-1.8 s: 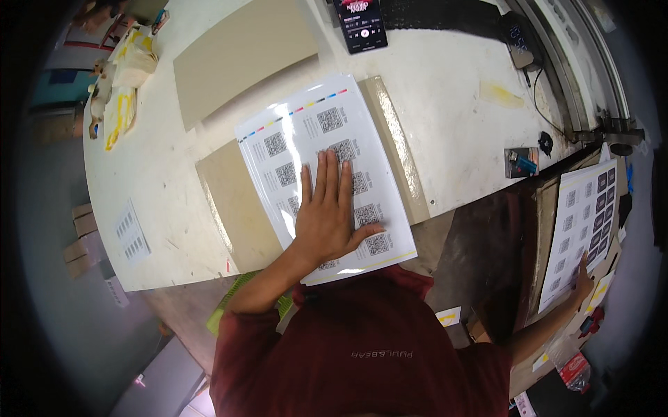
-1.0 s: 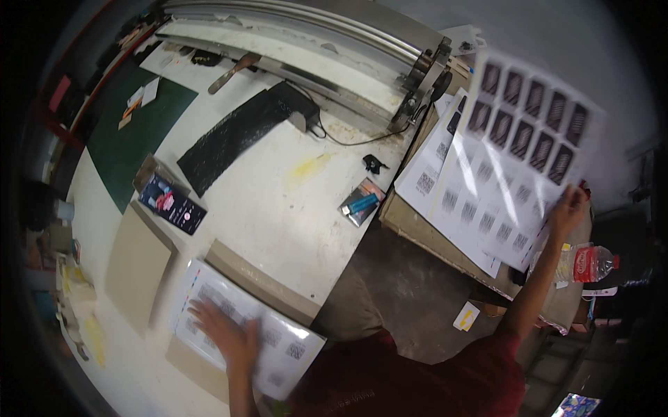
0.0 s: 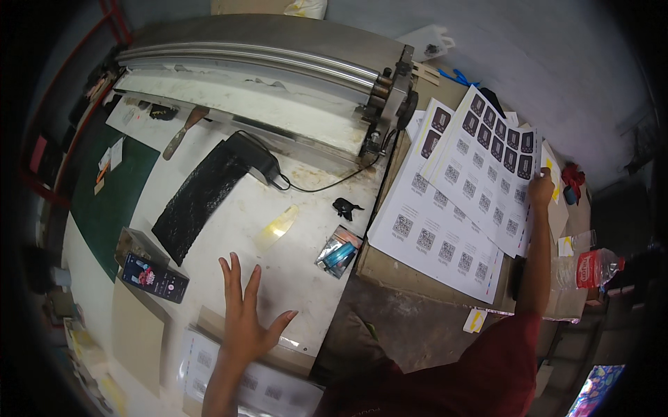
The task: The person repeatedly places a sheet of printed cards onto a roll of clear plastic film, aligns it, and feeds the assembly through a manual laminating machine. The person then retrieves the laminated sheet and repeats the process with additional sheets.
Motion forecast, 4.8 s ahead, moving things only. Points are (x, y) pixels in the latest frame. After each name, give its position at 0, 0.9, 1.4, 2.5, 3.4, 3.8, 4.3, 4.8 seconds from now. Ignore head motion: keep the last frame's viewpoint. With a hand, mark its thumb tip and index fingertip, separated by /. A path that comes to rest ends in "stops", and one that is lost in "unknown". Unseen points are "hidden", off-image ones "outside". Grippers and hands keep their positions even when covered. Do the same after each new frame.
printed QR card sheet: (483, 169) outside (269, 47) hidden outside outside stops
brown cardboard sheet: (139, 336) (139, 336) (139, 336) hidden (139, 339) (131, 343) (249, 358) (251, 371)
left hand: (289, 313)/(260, 266) (302, 155)/(288, 131) (249, 74)/(248, 81) unknown
right hand: (535, 175)/(541, 172) (503, 30)/(505, 30) (398, 4)/(406, 18) (122, 396)/(94, 378) (168, 344)/(146, 340) (130, 326)/(116, 334) (261, 363)/(253, 337) (269, 359)/(263, 336)

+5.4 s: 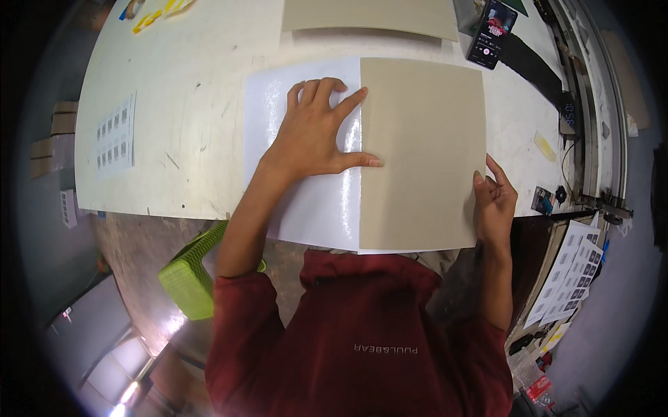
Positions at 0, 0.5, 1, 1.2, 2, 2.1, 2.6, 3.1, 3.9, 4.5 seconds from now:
printed QR card sheet: (318, 188) (318, 188) (318, 157) (312, 165) (417, 154) (417, 152) (413, 154) (413, 154) (400, 161) (397, 165)
printed QR card sheet: (577, 279) (577, 279) (577, 279) (577, 279) (577, 279) (577, 279) (577, 279) (577, 279) (569, 276) (558, 268)
left hand: (373, 162)/(363, 93) (370, 168)/(362, 92) (297, 236)/(270, 212) (301, 237)/(215, 231) (410, 102)/(368, 43) (407, 148)/(373, 84) (411, 222)/(368, 148) (407, 209)/(365, 147) (449, 91)/(434, 54) (430, 82)/(423, 53)
right hand: (476, 176)/(480, 158) (477, 187)/(489, 169) (415, 212)/(421, 188) (419, 208)/(424, 185) (423, 231)/(438, 180) (425, 226)/(439, 178) (392, 109)/(402, 61) (426, 157)/(447, 109) (555, 299)/(549, 312) (551, 313)/(547, 312)

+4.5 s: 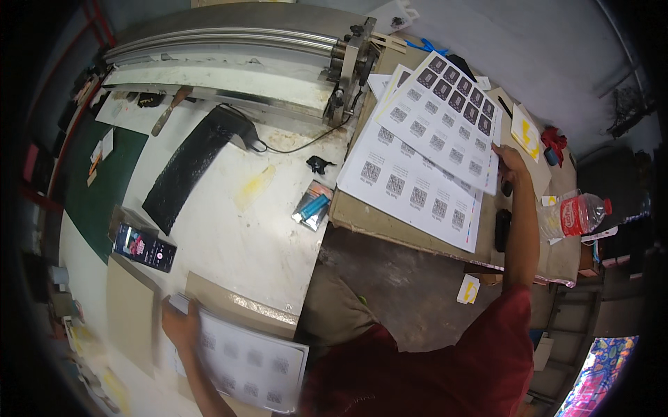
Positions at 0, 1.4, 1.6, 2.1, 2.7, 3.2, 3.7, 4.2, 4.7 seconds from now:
printed QR card sheet: (444, 120) (229, 51) (194, 73) (66, 330) (228, 392) (225, 391) (231, 394) stops
brown cardboard sheet: (133, 313) (133, 313) (133, 313) (133, 313) (133, 313) (133, 313) (134, 318) (159, 316) (232, 353)
left hand: (190, 303)/(169, 297) (212, 80)/(207, 83) (161, 115)/(158, 111) unknown
right hand: (493, 144)/(490, 149) outside (284, 83)/(275, 55) (140, 132)/(107, 123) (182, 340)/(169, 339) (175, 335)/(158, 332) (159, 312)/(136, 308) (176, 308)/(164, 280) (254, 319)/(238, 299)

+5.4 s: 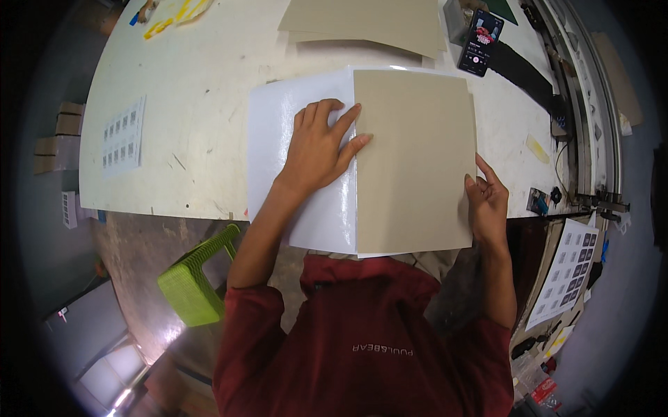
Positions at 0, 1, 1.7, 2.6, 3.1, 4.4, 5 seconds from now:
printed QR card sheet: (318, 198) (318, 198) (411, 162) (404, 154) (397, 163) (397, 163) (413, 148)
printed QR card sheet: (564, 269) (564, 269) (564, 269) (564, 269) (564, 269) (555, 280) (560, 290)
left hand: (364, 137)/(356, 108) (364, 234)/(363, 158) (404, 219)/(382, 146) (408, 220)/(363, 152) (409, 221)/(364, 154) (455, 157)/(466, 114) (430, 261)/(450, 217)
right hand: (467, 179)/(471, 156) (409, 217)/(414, 192) (497, 185)/(497, 164) (386, 227)/(379, 188) (394, 152)/(402, 104) (554, 302)/(545, 323) (568, 335)/(567, 335)

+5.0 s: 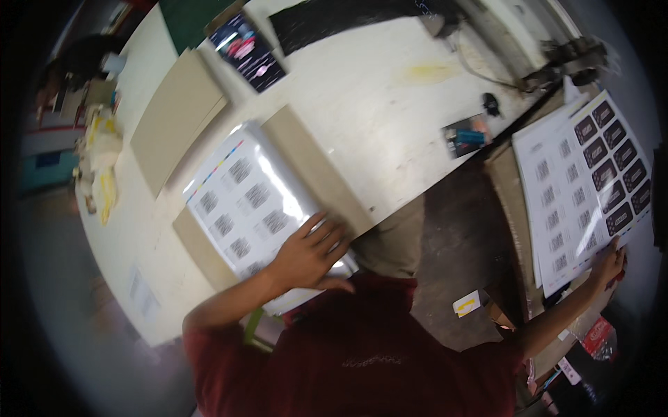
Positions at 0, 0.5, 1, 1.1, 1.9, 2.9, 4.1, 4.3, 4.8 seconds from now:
printed QR card sheet: (263, 214) (237, 157) (237, 157) (237, 157) (237, 157) hidden hidden hidden hidden
printed QR card sheet: (584, 188) hidden hidden outside outside (226, 254) stops
brown cardboard sheet: (177, 118) (177, 118) (177, 118) (177, 118) (177, 118) (177, 118) (169, 129) (155, 134) outside
left hand: (352, 289)/(349, 237) (424, 180)/(447, 130) outside outside outside (190, 259)/(172, 247) (198, 263)/(179, 249) (198, 260)/(178, 245) (206, 263)/(189, 246)

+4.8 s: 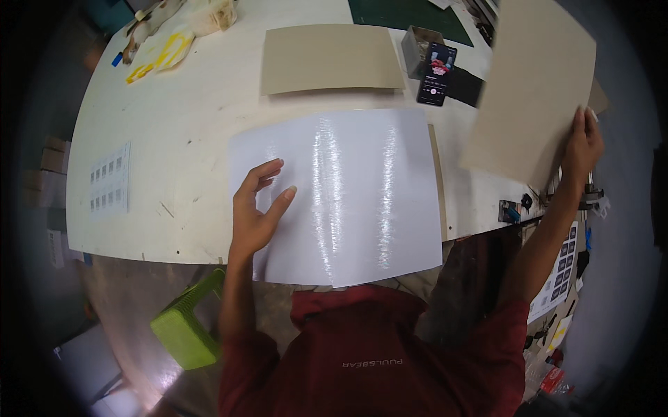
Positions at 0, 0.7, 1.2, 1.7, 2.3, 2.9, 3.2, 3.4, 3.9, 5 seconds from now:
printed QR card sheet: (339, 198) (339, 198) (339, 198) (339, 198) (339, 198) (339, 198) (339, 198) (284, 203) (374, 188) (374, 195)
brown cardboard sheet: (532, 94) (455, 160) (394, 185) (383, 192) (381, 192) (376, 195) (375, 192) (375, 192) (375, 192) hidden
left hand: (288, 192)/(277, 163) (318, 204)/(310, 176) (340, 251)/(321, 198) (342, 217)/(326, 175) (340, 213)/(326, 175) (343, 237)/(326, 175) (341, 277)/(323, 214) (302, 287)/(256, 276) (370, 238)/(336, 176) (379, 242)/(336, 189)
right hand: (579, 108)/(582, 104) (508, 170)/(502, 162) (447, 177)/(444, 169) (436, 175)/(436, 162) (432, 176)/(435, 162) (432, 184)/(441, 166) (379, 229)/(381, 206) (380, 232)/(380, 208) (446, 194)/(445, 174) (354, 176)/(357, 135)

